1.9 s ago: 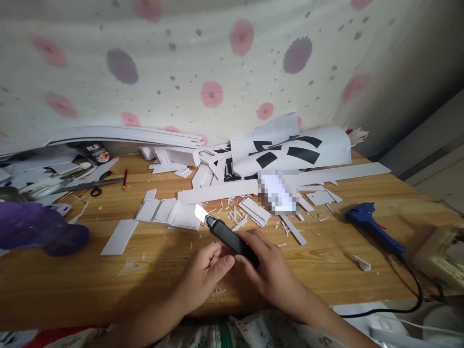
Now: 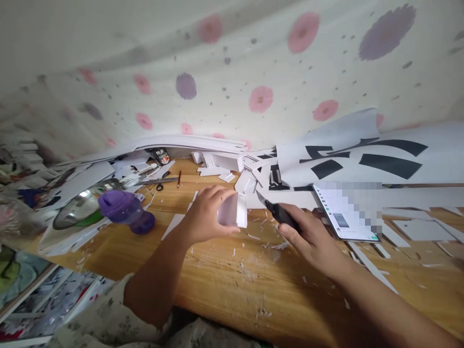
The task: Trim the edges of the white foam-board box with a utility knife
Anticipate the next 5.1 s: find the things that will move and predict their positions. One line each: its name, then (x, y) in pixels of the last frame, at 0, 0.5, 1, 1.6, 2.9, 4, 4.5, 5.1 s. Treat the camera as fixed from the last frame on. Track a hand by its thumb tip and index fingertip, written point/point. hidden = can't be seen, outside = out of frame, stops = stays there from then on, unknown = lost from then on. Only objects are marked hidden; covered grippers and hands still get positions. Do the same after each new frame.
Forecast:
black utility knife: (281, 215) (269, 234) (266, 244) (274, 234) (277, 231) (271, 238) (277, 230) (281, 209)
white foam-board box: (229, 210) (227, 213) (227, 219) (229, 226) (229, 234) (228, 228) (230, 232) (231, 218)
left hand: (238, 228)/(237, 195) (240, 237)/(235, 196) (237, 245)/(237, 201) (245, 257)/(242, 209) (244, 267)/(246, 216) (242, 257)/(239, 211) (241, 261)/(244, 215) (242, 240)/(238, 202)
right hand: (277, 223)/(271, 211) (271, 243)/(268, 230) (268, 256)/(266, 240) (273, 245)/(271, 232) (274, 241)/(274, 230) (272, 248)/(272, 237) (276, 239)/(275, 229) (277, 216)/(276, 218)

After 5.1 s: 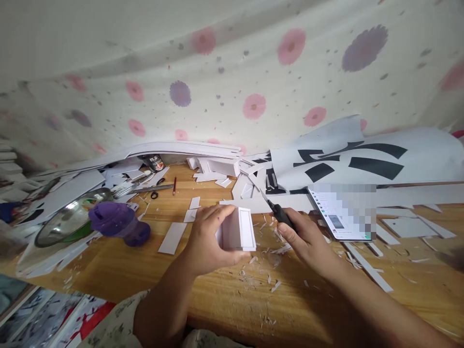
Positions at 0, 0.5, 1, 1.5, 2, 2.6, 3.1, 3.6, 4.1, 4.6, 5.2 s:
black utility knife: (281, 215) (275, 237) (272, 234) (267, 251) (268, 252) (268, 246) (267, 250) (268, 255) (272, 254) (267, 236) (264, 238)
white foam-board box: (235, 229) (231, 221) (235, 228) (229, 227) (227, 224) (227, 227) (227, 227) (224, 224) (220, 217) (226, 216) (224, 215)
left hand: (245, 249)/(239, 210) (235, 234)/(236, 204) (236, 246)/(244, 213) (238, 248)/(237, 207) (234, 246)/(235, 206) (236, 249)/(234, 207) (237, 253)/(236, 209) (236, 253)/(232, 205) (235, 235)/(225, 198) (231, 223)/(226, 199) (228, 222)/(219, 201)
right hand: (278, 222)/(276, 224) (275, 235)/(273, 249) (276, 236)/(284, 254) (271, 250)/(282, 264) (268, 254)/(281, 265) (271, 246)/(281, 260) (271, 253)/(285, 267) (268, 254)/(282, 272) (272, 249)/(282, 270) (264, 249)/(258, 235) (259, 249)/(260, 236)

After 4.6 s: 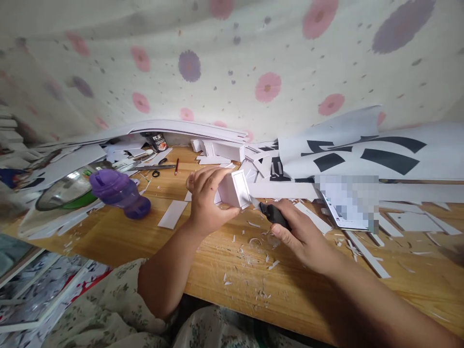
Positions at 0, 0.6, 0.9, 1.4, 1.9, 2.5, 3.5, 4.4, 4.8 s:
black utility knife: (273, 214) (269, 216) (272, 216) (275, 218) (276, 226) (276, 229) (272, 233) (283, 219) (273, 232)
white foam-board box: (232, 190) (230, 189) (229, 187) (234, 194) (236, 198) (237, 202) (237, 204) (236, 210) (237, 206)
left hand: (235, 200)/(235, 172) (233, 198)/(228, 171) (233, 200)/(224, 171) (236, 206)/(238, 174) (240, 217)/(239, 176) (239, 224)/(242, 180) (243, 223)/(244, 181) (241, 232)/(244, 185) (238, 227)/(245, 184)
right hand: (269, 225)/(262, 213) (264, 224)/(264, 215) (267, 222)/(266, 213) (273, 229)/(269, 215) (274, 236)/(269, 218) (276, 240)/(269, 220) (274, 245)/(266, 225) (281, 230)/(276, 210) (275, 244)/(267, 223)

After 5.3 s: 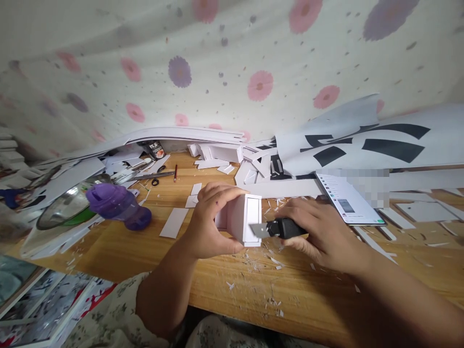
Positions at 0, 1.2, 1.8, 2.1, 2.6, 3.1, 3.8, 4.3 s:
black utility knife: (283, 228) (293, 201) (283, 213) (282, 214) (285, 226) (296, 202) (295, 211) (280, 223)
white foam-board box: (239, 217) (235, 203) (232, 196) (232, 196) (231, 189) (235, 197) (245, 203) (243, 209)
left hand: (248, 240)/(250, 195) (236, 212)/(241, 186) (245, 206)/(253, 189) (245, 206)/(256, 189) (255, 207)/(269, 206) (276, 227)/(265, 207) (258, 220)/(252, 180) (251, 223)/(251, 188)
right hand: (283, 242)/(275, 220) (287, 207)/(279, 208) (264, 212)/(265, 210) (263, 212)/(265, 210) (277, 196)/(273, 218) (272, 216)/(277, 201) (278, 223)/(280, 203) (274, 237)/(278, 222)

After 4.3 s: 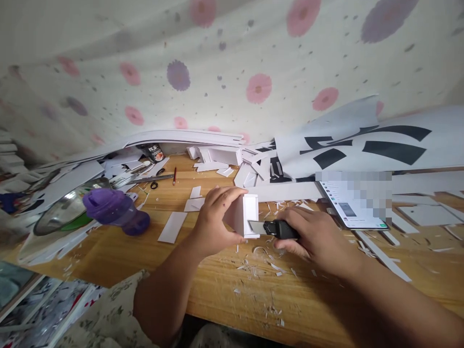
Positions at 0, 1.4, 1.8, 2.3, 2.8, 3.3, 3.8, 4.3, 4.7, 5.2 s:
black utility knife: (279, 229) (280, 226) (280, 232) (279, 241) (277, 245) (278, 240) (281, 231) (282, 223) (289, 216) (281, 219)
white foam-board box: (241, 215) (248, 233) (249, 235) (251, 235) (250, 235) (249, 233) (248, 235) (248, 233) (223, 232) (218, 237)
left hand: (249, 229)/(249, 194) (255, 238)/(258, 208) (255, 249)/(261, 211) (258, 253)/(263, 215) (256, 252)/(261, 213) (254, 249)/(262, 213) (253, 250)/(259, 214) (251, 248)/(259, 212) (246, 253)/(251, 218) (235, 259)/(242, 236)
right hand: (273, 244)/(278, 228) (273, 238)/(280, 224) (274, 244)/(282, 229) (275, 255)/(281, 240) (272, 257)/(279, 242) (274, 256)/(282, 241) (274, 245)/(282, 232) (275, 237)/(285, 227) (280, 222)/(285, 217) (273, 226)/(272, 216)

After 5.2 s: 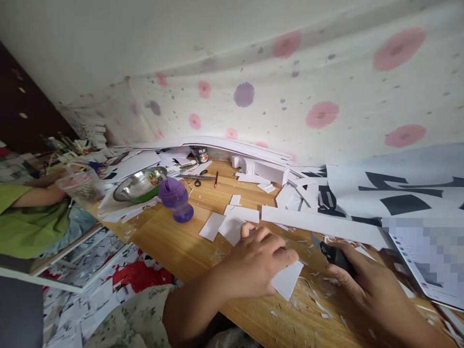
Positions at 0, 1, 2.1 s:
black utility knife: (336, 256) (339, 266) (342, 273)
white foam-board box: (262, 251) (288, 241) (282, 235)
left hand: (279, 280)/(291, 259) (291, 250)/(303, 226) (303, 253)/(314, 240)
right hand: (326, 260)/(323, 249) (330, 274)/(329, 262) (323, 270)/(309, 241)

